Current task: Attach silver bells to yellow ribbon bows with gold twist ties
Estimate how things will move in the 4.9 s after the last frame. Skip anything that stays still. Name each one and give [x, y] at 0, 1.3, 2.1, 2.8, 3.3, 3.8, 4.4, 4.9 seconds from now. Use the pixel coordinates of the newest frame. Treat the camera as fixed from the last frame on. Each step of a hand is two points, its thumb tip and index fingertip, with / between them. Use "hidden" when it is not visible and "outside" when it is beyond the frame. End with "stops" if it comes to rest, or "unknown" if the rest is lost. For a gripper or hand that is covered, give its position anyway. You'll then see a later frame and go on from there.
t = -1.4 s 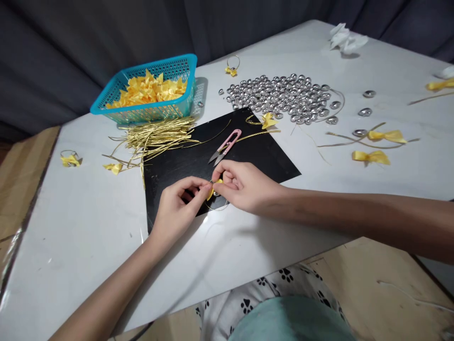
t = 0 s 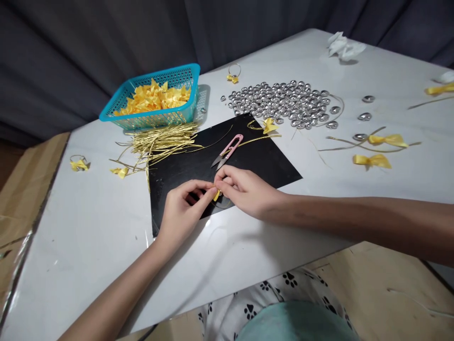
left hand: [218, 190]/[217, 190] [210, 185]/[211, 192] [212, 186]/[214, 190] [214, 188]/[218, 194] [216, 194]/[213, 203] [216, 195]/[217, 200] [213, 192]/[213, 195] [214, 189]/[214, 194]
right hand: [217, 186]/[219, 189] [220, 176]/[219, 181] [212, 185]/[212, 186] [213, 189]/[215, 185] [216, 191]/[211, 191] [214, 187]/[214, 192] [213, 185]/[215, 189] [215, 191]/[218, 191]

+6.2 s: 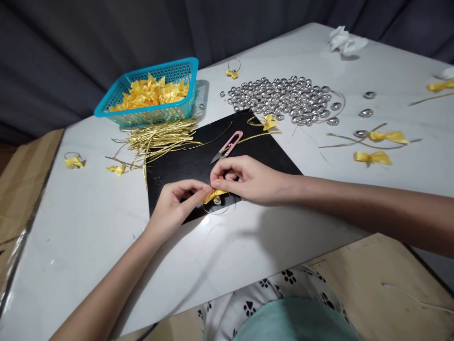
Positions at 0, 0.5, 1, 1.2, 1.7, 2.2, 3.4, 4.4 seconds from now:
left hand: [213, 189]/[214, 193] [213, 185]/[215, 190] [211, 186]/[213, 189] [213, 187]/[217, 190] [212, 186]/[216, 188] [212, 188]/[213, 182] [210, 185]/[209, 187] [205, 189]/[206, 190]

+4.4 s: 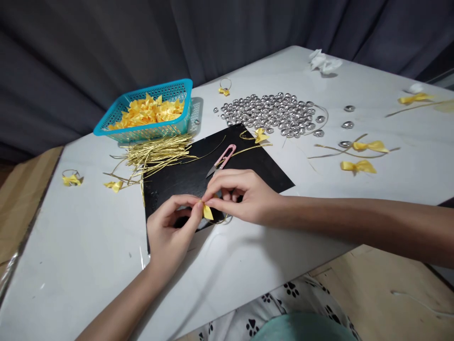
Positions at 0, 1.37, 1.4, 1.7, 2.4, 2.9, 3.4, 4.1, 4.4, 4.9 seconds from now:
yellow ribbon bow with silver bell and gold twist tie: [208, 211] [207, 221] [206, 221] [207, 228] [209, 234] [212, 235] [213, 230] [209, 230] [210, 232] [212, 222]
left hand: [201, 204]/[202, 205] [196, 213]/[201, 214] [196, 214]/[201, 214] [198, 220]/[202, 226] [202, 222]/[202, 236] [204, 224]/[204, 239] [204, 222]/[207, 231] [195, 218]/[203, 229] [198, 219]/[205, 232] [197, 218]/[205, 221]
right hand: [207, 201]/[204, 204] [212, 208]/[209, 211] [212, 209]/[210, 213] [216, 214]/[212, 227] [214, 222]/[208, 231] [220, 217]/[213, 223] [218, 217]/[210, 224] [208, 217]/[205, 224] [212, 219]/[209, 228] [213, 203]/[216, 213]

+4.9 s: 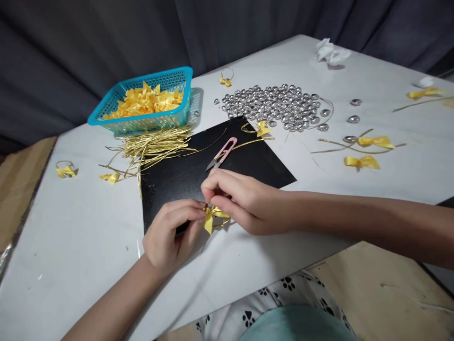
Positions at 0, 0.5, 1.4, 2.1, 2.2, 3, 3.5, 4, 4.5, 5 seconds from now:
yellow ribbon bow with silver bell and gold twist tie: [211, 216] [215, 208] [215, 211] [212, 210] [211, 212] [212, 212] [212, 205] [209, 199] [206, 202] [212, 201]
left hand: [195, 212]/[204, 214] [203, 210]/[204, 206] [215, 202]/[215, 207] [209, 200]/[210, 207] [208, 201]/[210, 208] [209, 203]/[209, 209] [216, 208]/[214, 199] [213, 204]/[204, 193] [215, 206]/[205, 197] [214, 204]/[205, 202]
right hand: [213, 196]/[215, 207] [215, 187]/[217, 194] [213, 183]/[215, 189] [208, 201]/[207, 202] [208, 203]/[209, 204] [208, 198]/[211, 206] [208, 192]/[212, 200] [211, 185]/[212, 185] [209, 194]/[210, 195] [210, 191]/[215, 200]

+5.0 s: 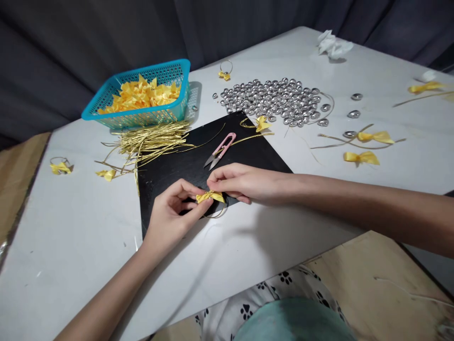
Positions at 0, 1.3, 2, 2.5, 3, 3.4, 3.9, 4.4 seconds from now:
left hand: [213, 199]/[203, 198] [216, 200]/[201, 202] [215, 200]/[201, 203] [213, 199]/[199, 203] [214, 201]/[203, 206] [213, 196]/[203, 195] [208, 187]/[208, 191] [207, 190]/[207, 196]
right hand: [208, 186]/[214, 195] [207, 194]/[209, 192] [207, 190]/[208, 193] [210, 190]/[209, 188] [212, 192]/[211, 193] [209, 188]/[209, 190] [209, 185]/[211, 188] [208, 183]/[213, 186]

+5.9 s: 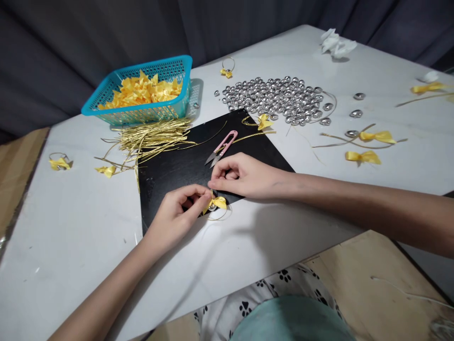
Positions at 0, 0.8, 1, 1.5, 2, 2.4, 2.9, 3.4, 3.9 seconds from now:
left hand: [214, 194]/[214, 202] [213, 195]/[214, 202] [212, 194]/[213, 201] [212, 193]/[212, 203] [214, 196]/[214, 202] [213, 194]/[212, 201] [212, 191]/[212, 199] [210, 189]/[212, 195] [209, 186]/[209, 190]
right hand: [212, 188]/[216, 189] [213, 191]/[213, 193] [213, 191]/[215, 191] [210, 193]/[209, 190] [210, 194]/[213, 194] [211, 192]/[212, 193] [212, 191]/[214, 189] [208, 196]/[218, 192] [213, 191]/[212, 193]

